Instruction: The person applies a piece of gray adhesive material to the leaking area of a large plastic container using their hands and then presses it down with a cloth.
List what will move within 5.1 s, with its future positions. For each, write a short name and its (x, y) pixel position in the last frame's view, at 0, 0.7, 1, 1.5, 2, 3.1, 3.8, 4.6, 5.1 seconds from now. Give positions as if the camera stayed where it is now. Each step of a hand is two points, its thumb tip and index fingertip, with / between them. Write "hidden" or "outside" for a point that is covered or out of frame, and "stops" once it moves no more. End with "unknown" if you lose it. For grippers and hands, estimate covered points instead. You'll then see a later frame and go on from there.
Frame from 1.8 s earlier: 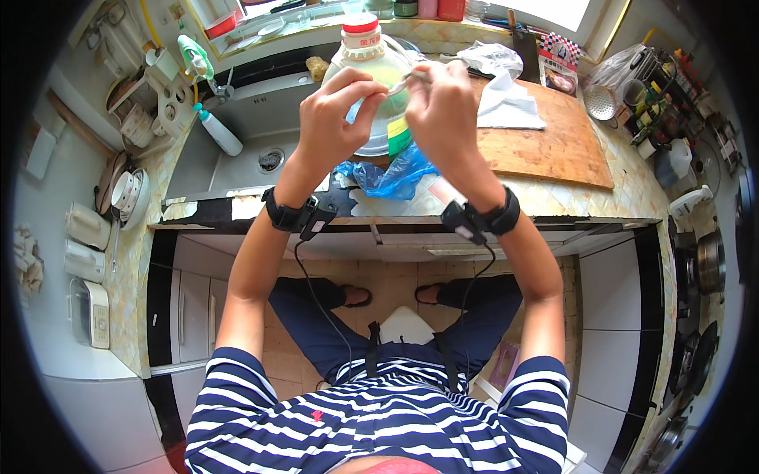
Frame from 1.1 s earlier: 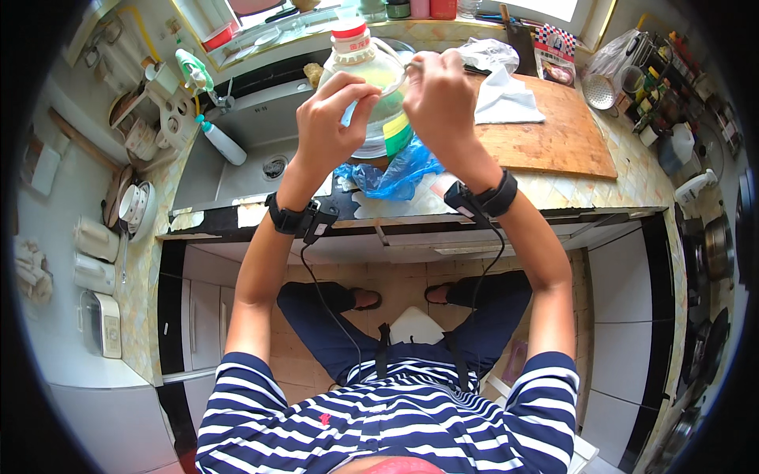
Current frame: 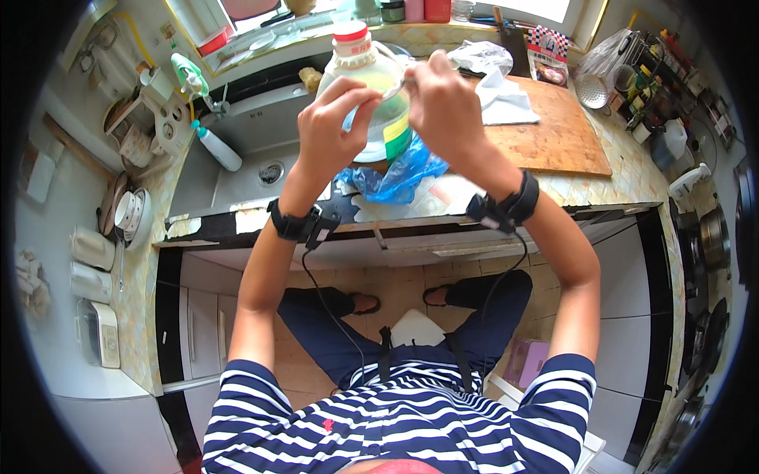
stained gray cloth: (406, 82) (414, 68) (418, 69) (413, 72) (408, 76) (411, 65) (429, 61) (420, 59) (396, 79)
left hand: (373, 99)/(376, 96) (377, 94)/(382, 89) (378, 94)/(380, 91) (376, 95)/(380, 91) (378, 95)/(381, 88) (376, 94)/(381, 91) (375, 94)/(378, 90) (376, 88)/(377, 69) (366, 88)/(365, 79)
right hand: (409, 80)/(410, 75) (413, 69)/(410, 66) (410, 71)/(410, 69) (410, 71)/(415, 64) (419, 79)/(418, 71) (412, 69)/(410, 64) (426, 64)/(426, 58) (414, 64)/(411, 55) (399, 81)/(400, 73)

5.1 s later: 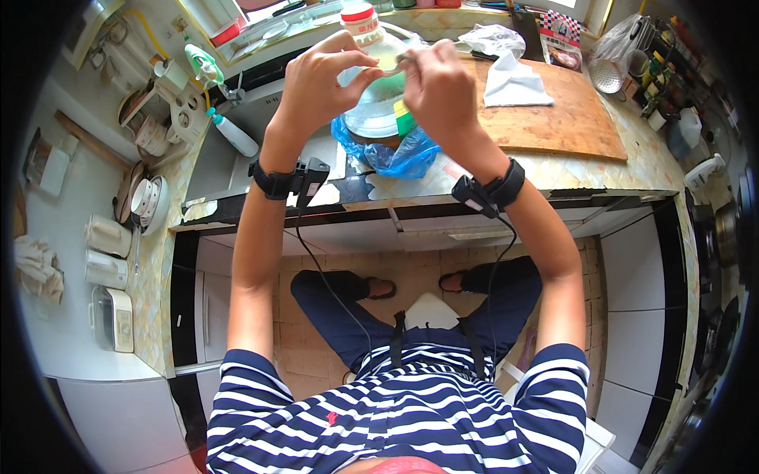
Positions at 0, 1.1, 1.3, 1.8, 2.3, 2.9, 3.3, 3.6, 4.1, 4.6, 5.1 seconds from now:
large clear plastic jug with red cap: (375, 81) (377, 77) (377, 76) (376, 79) (374, 84) (374, 84) (373, 87) (379, 86) (377, 87) (378, 79) (371, 102)
stained gray cloth: (404, 62) (419, 51) (418, 52) (417, 48) (405, 62) (412, 68) (397, 75) (427, 76) (431, 64) (481, 84) (457, 153)
left hand: (375, 70)/(374, 62) (382, 75)/(381, 72) (382, 74)/(380, 71) (381, 74)/(381, 69) (382, 74)/(381, 71) (382, 73)/(382, 70) (384, 74)/(383, 68) (386, 72)/(385, 65) (388, 73)/(386, 69) (386, 69)/(386, 63) (447, 191)/(441, 163)
right hand: (407, 63)/(408, 56) (418, 62)/(418, 56) (415, 63)/(415, 58) (413, 55)/(411, 49) (408, 67)/(408, 61) (408, 69)/(412, 60) (404, 76)/(405, 71) (421, 80)/(423, 69) (414, 63)/(417, 62) (486, 52)/(462, 55) (455, 176)/(458, 119)

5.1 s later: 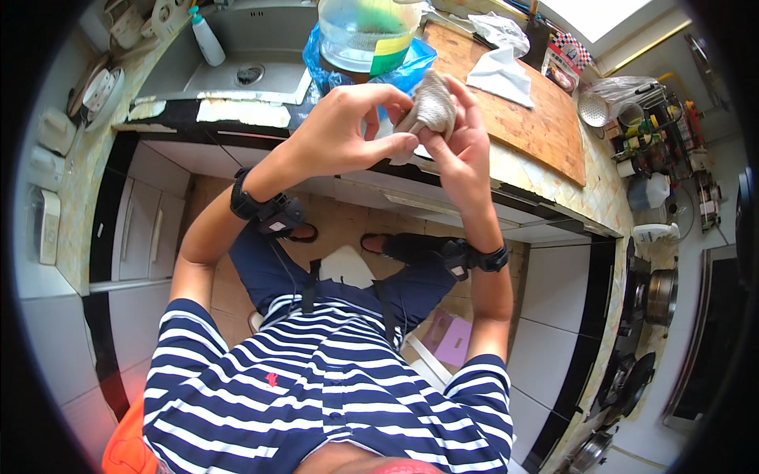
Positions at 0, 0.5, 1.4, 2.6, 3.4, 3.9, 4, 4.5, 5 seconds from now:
stained gray cloth: (431, 109) (409, 153) (388, 183) (409, 141) outside (434, 13) (428, 21) stops
left hand: (408, 141)/(410, 113) (387, 151)/(385, 138) (366, 157)/(369, 165) (406, 126)/(409, 110) outside (401, 15)/outside stops
right hand: (421, 131)/(444, 79) (422, 144)/(398, 143) (404, 154)/(400, 148) (433, 109)/(407, 99) outside (422, 9)/(427, 2) (420, 13)/(425, 5) (419, 5)/(429, 2) (417, 6)/(425, 2)

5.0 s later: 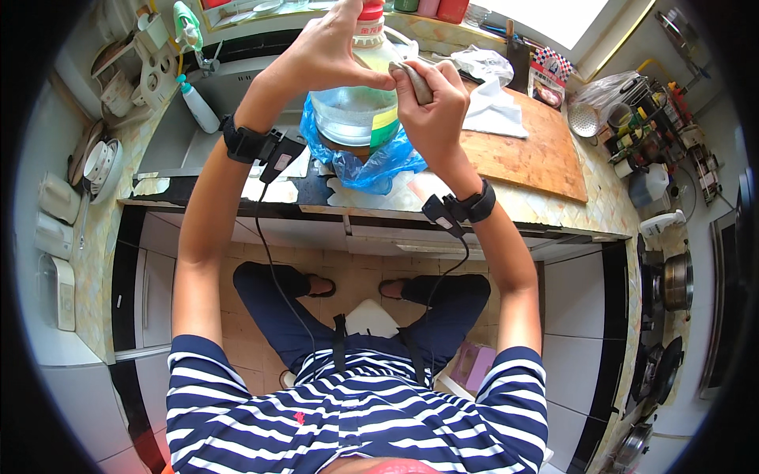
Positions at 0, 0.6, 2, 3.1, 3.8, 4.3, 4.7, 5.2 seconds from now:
stained gray cloth: (416, 82) (429, 63) (432, 72) (423, 73) (427, 67) (423, 48) (396, 55) (418, 37)
left hand: (393, 83)/(382, 2) (392, 76)/outside (388, 70)/outside (386, 67)/outside (400, 69)/outside (370, 48)/(373, 1) (377, 50)/(374, 2) (386, 47)/(376, 3)
right hand: (407, 66)/(414, 59) (414, 58)/(422, 52) (404, 62)/(419, 75) (402, 63)/(422, 68) (406, 56)/(424, 63) (407, 46)/(421, 42) (392, 49)/(395, 38) (407, 33)/(411, 28)

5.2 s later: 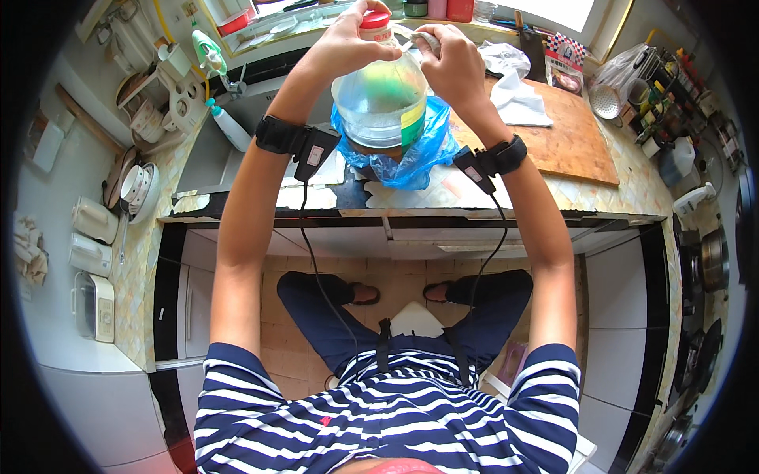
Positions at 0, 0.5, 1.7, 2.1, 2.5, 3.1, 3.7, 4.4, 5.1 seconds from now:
stained gray cloth: (427, 43) (429, 47) (428, 50) (425, 47) (418, 56) (418, 56) (433, 45) (421, 52) (424, 49)

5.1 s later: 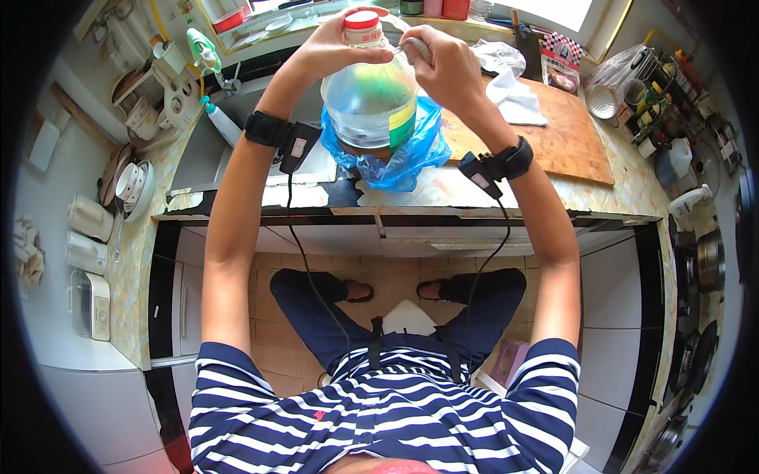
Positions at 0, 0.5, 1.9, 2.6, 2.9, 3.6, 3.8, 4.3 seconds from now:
stained gray cloth: (417, 47) (456, 28) (397, 82) (421, 28) (436, 41) (436, 40) (430, 45) (423, 49)
left hand: (388, 59)/(384, 18) (388, 60)/(387, 16) (402, 6)/(375, 8) (399, 11)/(396, 11) (400, 10)/(398, 9) (401, 15)/(403, 21) (394, 18)/(399, 21) (393, 18)/(399, 22)
right hand: (408, 46)/(408, 41) (442, 25)/(439, 22) (375, 105)/(402, 71) (404, 19)/(411, 26) (403, 24)/(420, 40) (400, 20)/(418, 37) (397, 23)/(417, 38) (395, 27)/(410, 40)

